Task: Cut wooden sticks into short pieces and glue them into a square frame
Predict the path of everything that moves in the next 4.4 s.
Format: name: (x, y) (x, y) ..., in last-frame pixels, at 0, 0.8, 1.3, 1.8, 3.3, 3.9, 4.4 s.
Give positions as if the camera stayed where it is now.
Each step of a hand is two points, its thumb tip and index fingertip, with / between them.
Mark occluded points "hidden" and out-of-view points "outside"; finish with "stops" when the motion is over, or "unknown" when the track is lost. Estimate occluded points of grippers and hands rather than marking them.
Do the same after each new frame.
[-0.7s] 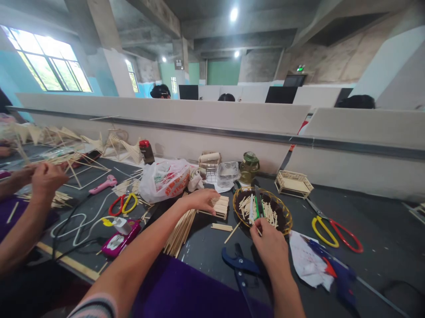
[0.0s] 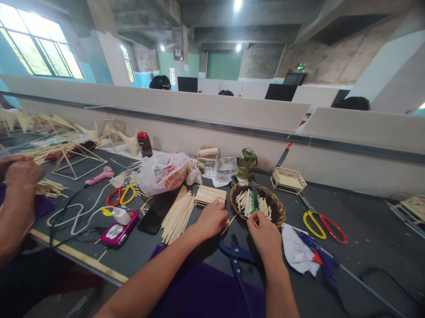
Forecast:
long wooden stick: (229, 224) (229, 224) (229, 224) (229, 224) (220, 227) (244, 224) (239, 217)
short wooden stick: (220, 218) (221, 219) (230, 221) (217, 205) (198, 196) (220, 222) (230, 224)
left hand: (227, 223)/(225, 221) (224, 215)/(227, 214) (227, 211)/(228, 214) (215, 200)/(216, 202) (198, 190)/(198, 192) (226, 211)/(229, 217) (232, 221)/(236, 223)
right hand: (252, 219)/(251, 220) (256, 209)/(254, 204) (232, 214)/(229, 209) (245, 212)/(243, 209) (224, 225)/(221, 227) (247, 208)/(249, 214) (244, 208)/(244, 209)

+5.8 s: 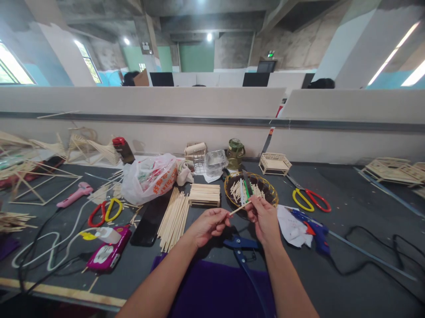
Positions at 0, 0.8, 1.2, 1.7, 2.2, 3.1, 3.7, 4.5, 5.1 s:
long wooden stick: (240, 208) (244, 212) (252, 196) (239, 202) (240, 209) (242, 222) stops
short wooden stick: (232, 213) (224, 207) (218, 201) (222, 201) (231, 208) (226, 210) (219, 203) (222, 208) (222, 207)
white pen: (242, 190) (242, 190) (242, 190) (242, 190) (242, 190) (242, 190) (242, 190) (240, 196) (258, 181)
woven basket of stick pieces: (251, 192) (251, 192) (251, 192) (251, 192) (251, 192) (251, 192) (251, 192) (250, 204) (251, 206)
left hand: (228, 213)/(232, 218) (226, 215)/(228, 204) (219, 204)/(222, 205) (222, 206)/(220, 204) (229, 213)/(230, 213) (229, 214)/(228, 212) (222, 207)/(222, 204) (221, 204)/(219, 208) (221, 204)/(219, 206)
right hand: (252, 196)/(250, 203) (254, 196)/(250, 199) (260, 198)/(258, 194) (248, 206)/(239, 198) (236, 205)/(234, 202) (251, 202)/(251, 200) (245, 209)/(244, 210) (242, 205)/(245, 209) (258, 192)/(259, 195)

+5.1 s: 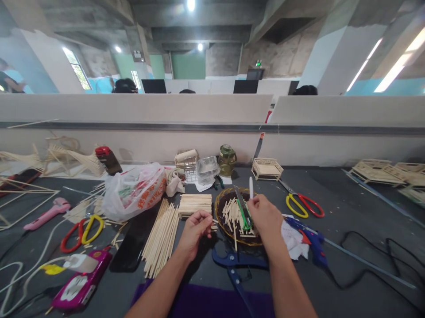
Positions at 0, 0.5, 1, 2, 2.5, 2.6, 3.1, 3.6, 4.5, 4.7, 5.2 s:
blue cutting pliers: (232, 264) (232, 264) (232, 264) (232, 264) (232, 264) (232, 264) (232, 264) (232, 264) (234, 272) (245, 194) (241, 202)
short wooden stick: (214, 221) (215, 221) (212, 223) (214, 224) (213, 221) (213, 221) (212, 218) (211, 214) (203, 211) (209, 190) (227, 191)
green utility knife: (243, 212) (253, 216) (256, 212) (265, 203) (282, 200) (284, 200) (260, 198) (248, 205) (249, 188) stops
white pen: (251, 190) (257, 195) (258, 194) (261, 194) (259, 191) (260, 191) (260, 193) (259, 196) stops
left hand: (212, 217)/(210, 220) (213, 220)/(211, 219) (210, 220)/(208, 221) (213, 221)/(211, 222) (212, 220)/(210, 220) (212, 220)/(210, 220) (213, 220)/(210, 217) (212, 220)/(211, 214) (206, 213)/(207, 209) (212, 192)/(213, 191) (237, 193)/(237, 193)

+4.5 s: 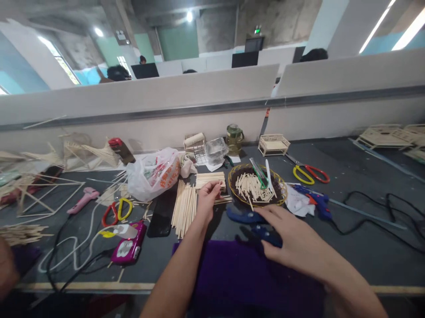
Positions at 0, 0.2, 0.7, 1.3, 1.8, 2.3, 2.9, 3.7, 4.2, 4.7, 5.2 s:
blue cutting pliers: (252, 224) (257, 163) (253, 173) (253, 172) (255, 173) (252, 175) (249, 174) (257, 181) (257, 194) (258, 187) (256, 185)
short wooden stick: (218, 184) (223, 165) (240, 163) (241, 162) (244, 162) (242, 167) (241, 165) (250, 173) (251, 183) (251, 177) (251, 177)
left hand: (222, 185)/(222, 183) (226, 166)/(226, 165) (249, 164)/(249, 165) (247, 165)/(251, 169) (248, 167)/(256, 167) (245, 169)/(250, 172) (244, 167)/(246, 170) (251, 176)/(250, 180) (253, 189)/(250, 190) (252, 182)/(251, 185) (251, 179)/(251, 181)
right hand: (265, 233)/(251, 209) (261, 180)/(260, 158) (255, 179)/(253, 163) (255, 180)/(252, 161) (253, 180)/(252, 165) (249, 179)/(248, 176) (248, 178)/(247, 177) (250, 186)/(249, 193) (250, 199)/(250, 201) (251, 192)/(251, 192) (249, 190)/(250, 194)

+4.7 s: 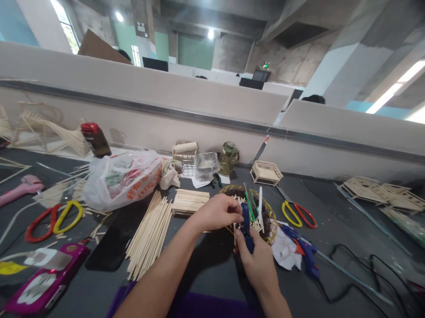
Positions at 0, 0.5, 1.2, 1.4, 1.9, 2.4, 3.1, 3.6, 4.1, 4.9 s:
blue cutting pliers: (246, 226) (244, 221) (245, 223) (244, 223) (245, 223) (244, 233) (217, 261) (217, 261) (217, 261) (222, 263)
short wooden stick: (242, 213) (241, 210) (241, 209) (239, 209) (236, 210) (206, 179) (193, 164) (191, 163) (202, 170) (232, 202)
left hand: (241, 220)/(240, 222) (241, 215)/(239, 216) (242, 215)/(241, 219) (238, 214)/(237, 218) (236, 211)/(235, 215) (209, 182)/(207, 185) (200, 164)/(199, 167) (196, 164)/(196, 166) (207, 169)/(209, 171) (238, 208)/(237, 207)
right hand: (237, 232)/(237, 229) (236, 227)/(235, 230) (239, 232)/(237, 232) (238, 229)/(236, 230) (240, 227)/(236, 229) (233, 242)/(231, 232) (224, 202)/(222, 203) (213, 199)/(212, 195) (238, 199)/(238, 206) (236, 293)/(230, 258)

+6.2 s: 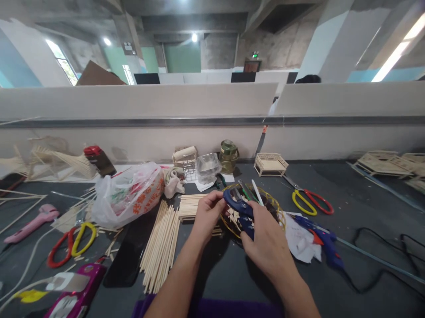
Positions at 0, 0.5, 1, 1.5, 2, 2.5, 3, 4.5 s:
blue cutting pliers: (242, 213) (242, 215) (241, 226) (246, 231) (246, 232) (243, 231) (241, 230) (231, 207)
short wooden stick: (223, 197) (227, 201) (230, 209) (238, 213) (240, 214) (237, 213) (235, 212) (221, 199)
left hand: (230, 201)/(230, 201) (237, 206)/(238, 207) (241, 216)/(238, 220) (247, 220)/(238, 226) (250, 220)/(241, 221) (246, 220)/(237, 222) (244, 220)/(237, 222) (224, 202)/(223, 200)
right hand: (248, 228)/(245, 203) (250, 230)/(245, 209) (247, 243)/(244, 223) (247, 246)/(243, 234) (247, 243)/(244, 233) (243, 241)/(241, 234) (241, 240)/(240, 235) (230, 223)/(229, 211)

